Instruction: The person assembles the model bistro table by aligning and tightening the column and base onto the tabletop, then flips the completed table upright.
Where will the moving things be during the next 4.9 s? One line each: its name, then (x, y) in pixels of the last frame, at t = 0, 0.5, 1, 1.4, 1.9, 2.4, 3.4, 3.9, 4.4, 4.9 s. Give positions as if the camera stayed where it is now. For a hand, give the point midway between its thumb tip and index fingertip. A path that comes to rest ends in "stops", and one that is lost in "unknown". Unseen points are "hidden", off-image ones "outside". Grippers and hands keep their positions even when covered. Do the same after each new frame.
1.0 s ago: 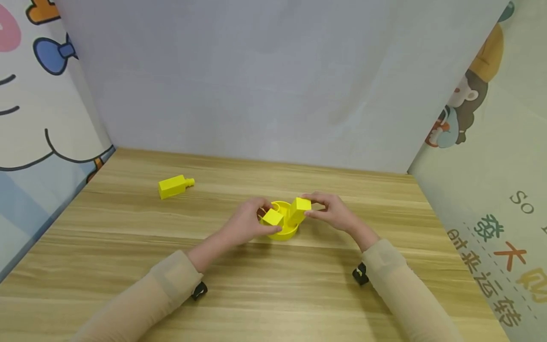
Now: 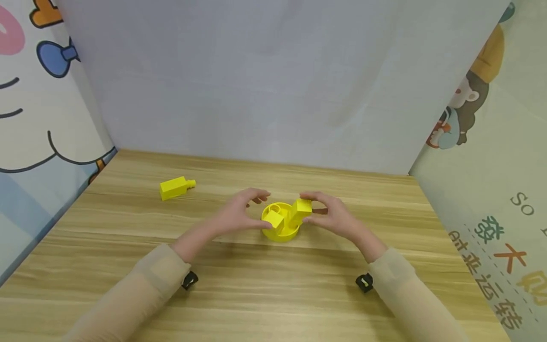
yellow square table leg: (175, 188) (175, 188) (175, 188) (175, 188) (177, 186) (180, 188) (209, 183) (237, 190) (260, 199) (264, 206)
yellow square table leg: (273, 223) (273, 223) (273, 223) (274, 222) (275, 224) (284, 229) (296, 224) stops
yellow square table leg: (301, 211) (301, 211) (301, 211) (301, 211) (304, 205) (303, 206) (299, 199) (294, 195) stops
left hand: (268, 208) (229, 182) (192, 172) (178, 179) (173, 185) (175, 187) (204, 180) (233, 187) (258, 195) (265, 198)
right hand: (297, 205) (297, 208) (278, 212) (272, 215) (273, 220) (281, 225) (295, 219) stops

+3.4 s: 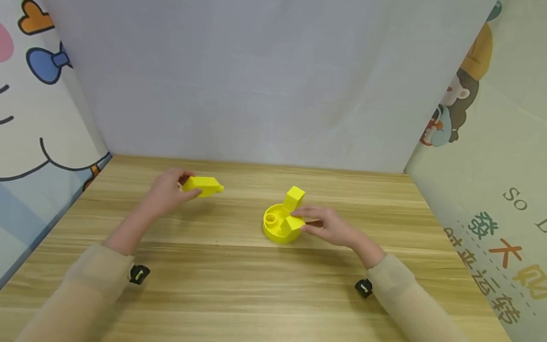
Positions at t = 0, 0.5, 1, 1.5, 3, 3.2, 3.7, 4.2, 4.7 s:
yellow square table leg: (203, 186) (230, 192) (254, 201) (258, 208) (262, 208) (262, 207) (262, 209) (264, 208) (269, 214)
left hand: (199, 184) (228, 190) (253, 197) (260, 200) (266, 200) (264, 198) (261, 200) (267, 199) (269, 206)

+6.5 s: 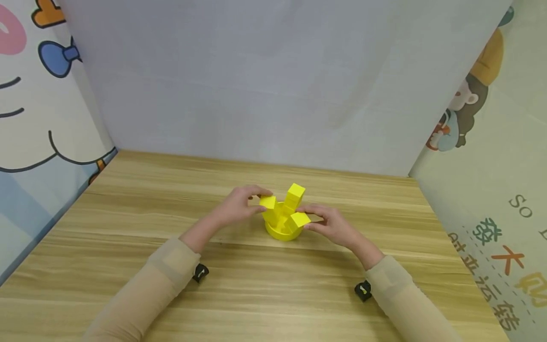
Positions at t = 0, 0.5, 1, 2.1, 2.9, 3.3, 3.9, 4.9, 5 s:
yellow square table leg: (269, 209) (268, 206) (272, 204) (275, 202) (280, 211) stops
left hand: (267, 201) (268, 199) (269, 198) (274, 196) (278, 204) (281, 204) (282, 206) (279, 208) (278, 208)

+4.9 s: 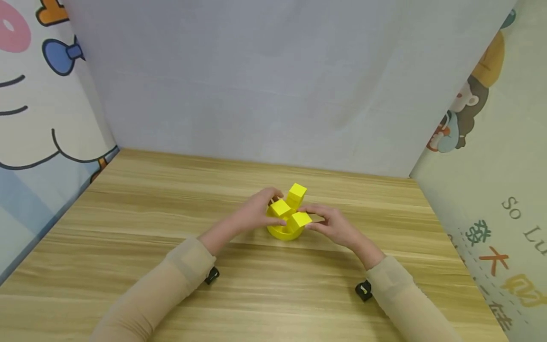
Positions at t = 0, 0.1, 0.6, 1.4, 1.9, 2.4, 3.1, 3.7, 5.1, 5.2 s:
round yellow tabletop: (285, 225) (286, 225) (285, 225) (285, 224) (285, 224) (284, 223) (284, 223) (284, 225) (284, 203) (285, 203)
yellow square table leg: (280, 211) (280, 211) (274, 211) (272, 209) (271, 209) (271, 208) (271, 208) (273, 207) (267, 185) (267, 185)
yellow square table leg: (299, 221) (300, 222) (299, 222) (299, 222) (298, 221) (299, 221) (299, 221) (300, 220) (299, 182) (300, 182)
yellow square table leg: (296, 197) (296, 196) (295, 196) (295, 197) (295, 196) (296, 196) (295, 196) (296, 197) (283, 179) (283, 180)
left hand: (281, 208) (279, 208) (274, 209) (273, 204) (271, 200) (271, 202) (270, 202) (272, 201) (263, 174) (263, 175)

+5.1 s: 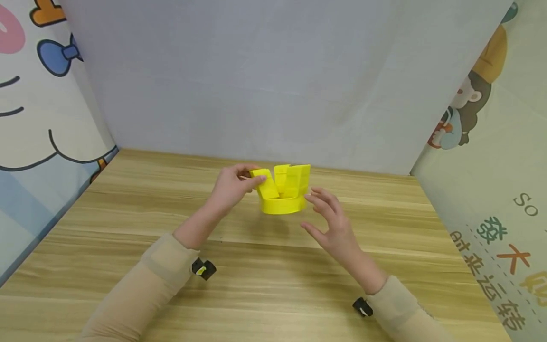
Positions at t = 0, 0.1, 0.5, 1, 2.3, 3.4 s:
round yellow tabletop: (283, 202) (284, 203) (289, 205) (290, 207) (303, 196) (293, 187)
yellow square table leg: (297, 181) (298, 182) (303, 183) (304, 184) (293, 161) (278, 166)
yellow square table leg: (281, 179) (281, 180) (286, 186) (287, 187) (323, 172) hidden
left hand: (261, 173) (261, 174) (266, 177) (269, 177) (280, 197) (273, 191)
right hand: (299, 209) (298, 208) (295, 205) (297, 206) (316, 190) (304, 193)

